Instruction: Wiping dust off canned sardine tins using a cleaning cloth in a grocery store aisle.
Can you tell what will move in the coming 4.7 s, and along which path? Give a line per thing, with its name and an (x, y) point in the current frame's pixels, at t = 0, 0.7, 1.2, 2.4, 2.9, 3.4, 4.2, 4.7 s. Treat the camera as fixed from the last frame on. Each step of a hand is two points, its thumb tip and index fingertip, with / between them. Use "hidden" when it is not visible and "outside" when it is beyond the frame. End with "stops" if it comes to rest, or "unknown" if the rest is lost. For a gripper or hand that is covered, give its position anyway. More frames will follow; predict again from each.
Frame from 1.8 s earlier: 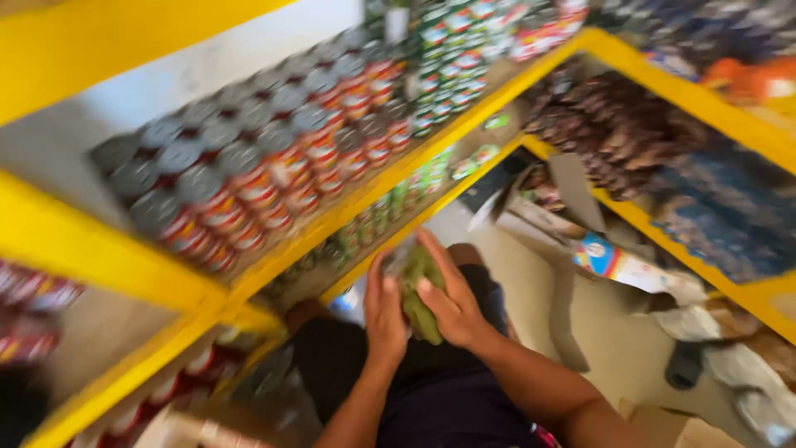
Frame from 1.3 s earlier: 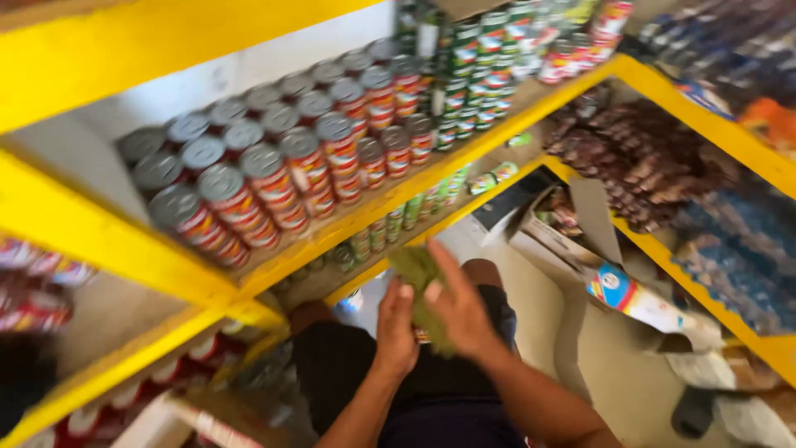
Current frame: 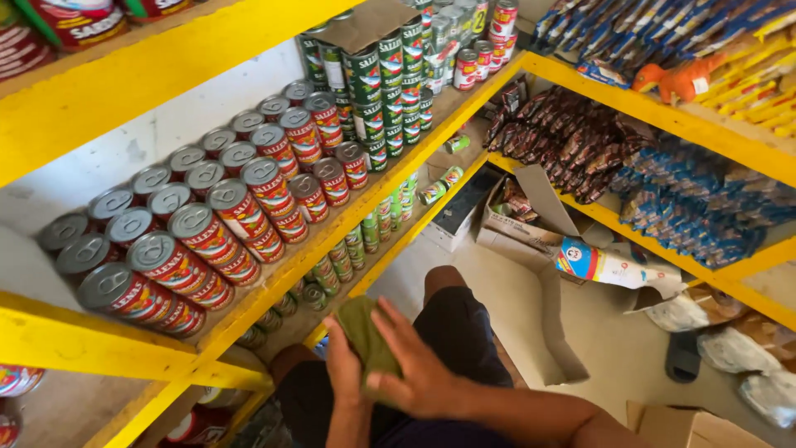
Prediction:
red sardine can: hidden (376, 341) (388, 314) (376, 332) (376, 328) (376, 324) (407, 350) (385, 325)
olive green cloth: (367, 339) (418, 342) (401, 351) (397, 336) (396, 328) (397, 365) (404, 298) (422, 342)
left hand: (337, 327)/(359, 315) (361, 326)/(351, 295) (381, 324)/(367, 301) (374, 333)/(374, 303) (375, 329)/(386, 308) (364, 326)/(369, 301) (390, 334)/(391, 311) (387, 336)/(361, 319)
right hand: (375, 368)/(377, 308) (416, 316)/(396, 294) (398, 342)/(391, 289) (393, 317)/(382, 277) (398, 311)/(389, 274) (391, 360)/(387, 309) (403, 271)/(383, 261) (413, 332)/(408, 300)

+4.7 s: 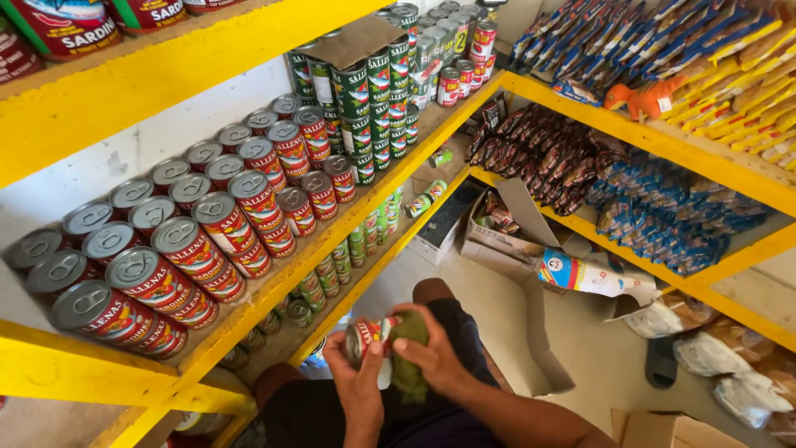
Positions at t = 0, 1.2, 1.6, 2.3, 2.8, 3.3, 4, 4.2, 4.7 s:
red sardine can: (372, 340) (407, 349) (407, 362) (408, 375) (404, 366) (408, 374) (393, 357) (382, 356) (383, 353)
olive green cloth: (409, 355) (430, 355) (440, 363) (444, 369) (443, 364) (439, 369) (429, 363) (410, 373) (408, 375)
left hand: (374, 350)/(347, 334) (383, 337)/(396, 338) (393, 365)/(376, 334) (426, 401)/(407, 363) (389, 376)/(391, 358) (380, 365)/(406, 363) (383, 349)/(399, 334) (376, 354)/(376, 331) (374, 355)/(379, 327)
right hand: (400, 345)/(395, 313) (416, 373)/(412, 325) (427, 371)/(414, 331) (438, 356)/(409, 340) (432, 379)/(415, 340) (429, 387)/(413, 344) (419, 363)/(405, 317) (394, 375)/(389, 318) (399, 385)/(397, 322)

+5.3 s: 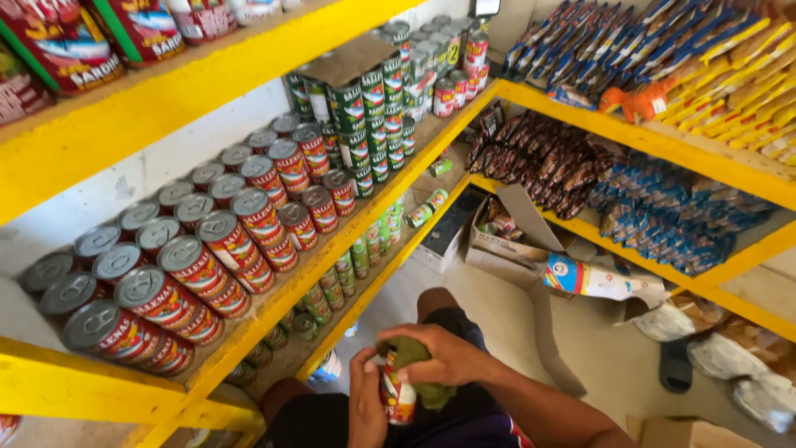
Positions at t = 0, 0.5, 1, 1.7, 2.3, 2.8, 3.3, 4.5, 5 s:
red sardine can: (397, 391) (400, 358) (408, 373) (373, 356) (395, 386) (399, 387) (374, 364) (370, 358) (389, 375)
olive green cloth: (420, 370) (432, 350) (439, 357) (394, 376) (395, 350) (409, 336) (397, 377) (402, 361) (416, 375)
left hand: (370, 367)/(378, 349) (381, 363)/(402, 355) (379, 365)/(413, 364) (365, 368)/(376, 344) (376, 369)/(401, 358) (383, 372)/(400, 361) (373, 371)/(376, 340) (367, 371)/(352, 344) (367, 367)/(379, 359)
right hand: (404, 375)/(383, 337) (420, 361)/(404, 324) (431, 365)/(404, 328) (383, 381)/(381, 320) (384, 354)/(370, 312) (396, 322)/(384, 313) (377, 371)/(372, 323) (399, 380)/(389, 320) (405, 402)/(391, 351)

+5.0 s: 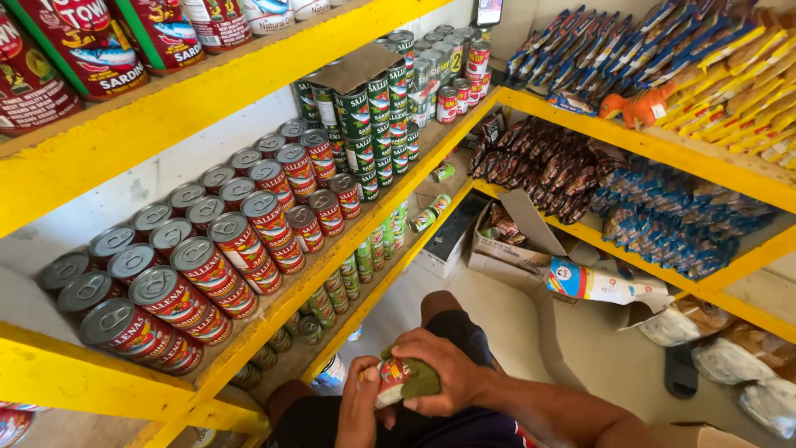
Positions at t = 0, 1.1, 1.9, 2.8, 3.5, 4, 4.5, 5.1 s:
red sardine can: (393, 380) (398, 386) (395, 396) (386, 370) (408, 378) (404, 387) (420, 397) (375, 360)
olive green cloth: (419, 378) (421, 359) (410, 358) (428, 388) (438, 374) (430, 374) (443, 371) (391, 402)
left hand: (371, 372)/(382, 364) (385, 378)/(398, 368) (375, 382)/(408, 378) (397, 387)/(362, 353) (413, 398)/(393, 365) (377, 369)/(410, 379) (385, 379)/(413, 376) (361, 379)/(379, 361)
right hand: (409, 406)/(395, 355) (412, 367)/(403, 334) (395, 346)/(370, 341) (421, 365)/(401, 338) (429, 360)/(405, 338) (425, 400)/(410, 359) (439, 379)/(416, 353) (386, 438)/(371, 386)

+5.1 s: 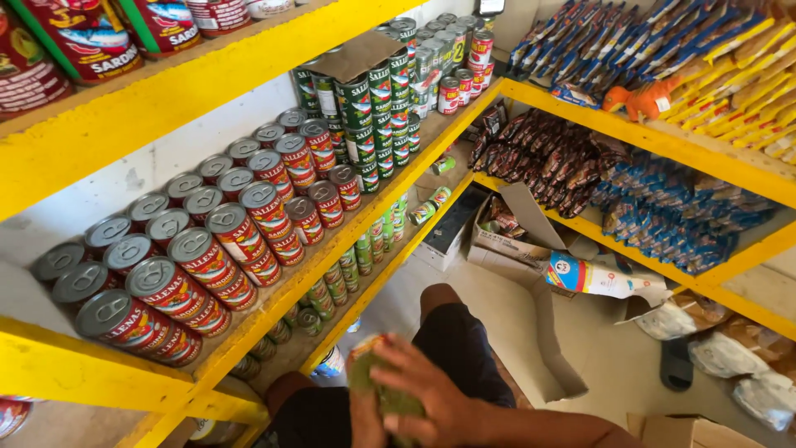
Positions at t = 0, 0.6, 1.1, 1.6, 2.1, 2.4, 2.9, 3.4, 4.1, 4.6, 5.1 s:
red sardine can: (373, 351) (366, 351) (396, 397) (403, 369) (391, 374) (385, 377) (379, 368) (368, 362) (395, 386) (369, 343) (401, 359)
olive green cloth: (391, 393) (383, 387) (414, 372) (425, 348) (383, 373) (401, 366) (401, 381) (391, 364) (406, 361) (393, 351) (441, 350)
left hand: (360, 370)/(378, 352) (357, 369)/(366, 346) (375, 375)/(404, 367) (380, 374)/(420, 367) (372, 373)/(369, 346) (373, 367)/(385, 349) (361, 361)/(384, 348) (361, 366)/(371, 352) (372, 366)/(384, 353) (356, 348)/(362, 327) (393, 395)/(362, 335)
right hand: (385, 429)/(370, 378) (381, 418)/(369, 366) (397, 375)/(369, 356) (413, 341)/(399, 329) (375, 400)/(364, 359) (378, 340)/(363, 323) (403, 344)/(384, 323) (376, 343)/(366, 310) (381, 343)/(367, 324) (383, 384)/(386, 324) (435, 365)/(413, 325)

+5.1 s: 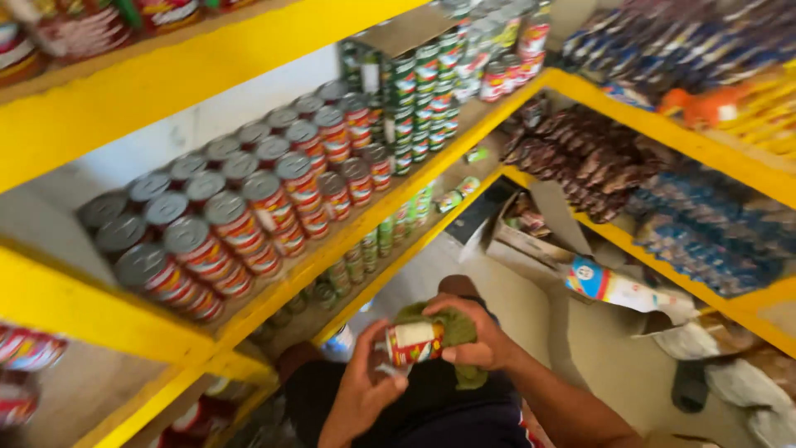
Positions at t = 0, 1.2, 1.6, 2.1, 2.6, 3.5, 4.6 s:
red sardine can: (414, 342) (416, 362) (422, 358) (430, 381) (405, 370) (398, 356) (425, 362)
olive green cloth: (456, 339) (456, 349) (463, 343) (460, 351) (406, 331) (446, 338) (446, 372)
left hand: (403, 376)/(377, 314) (394, 350)/(421, 346) (380, 346)/(402, 336) (410, 362)/(420, 338) (386, 356)/(382, 328) (392, 369)/(395, 332) (405, 359)/(408, 348)
right hand: (448, 352)/(431, 310) (444, 366)/(428, 331) (458, 354)/(438, 323) (449, 362)/(425, 335) (402, 364)/(391, 318) (443, 303)/(427, 306) (445, 315)/(427, 334)

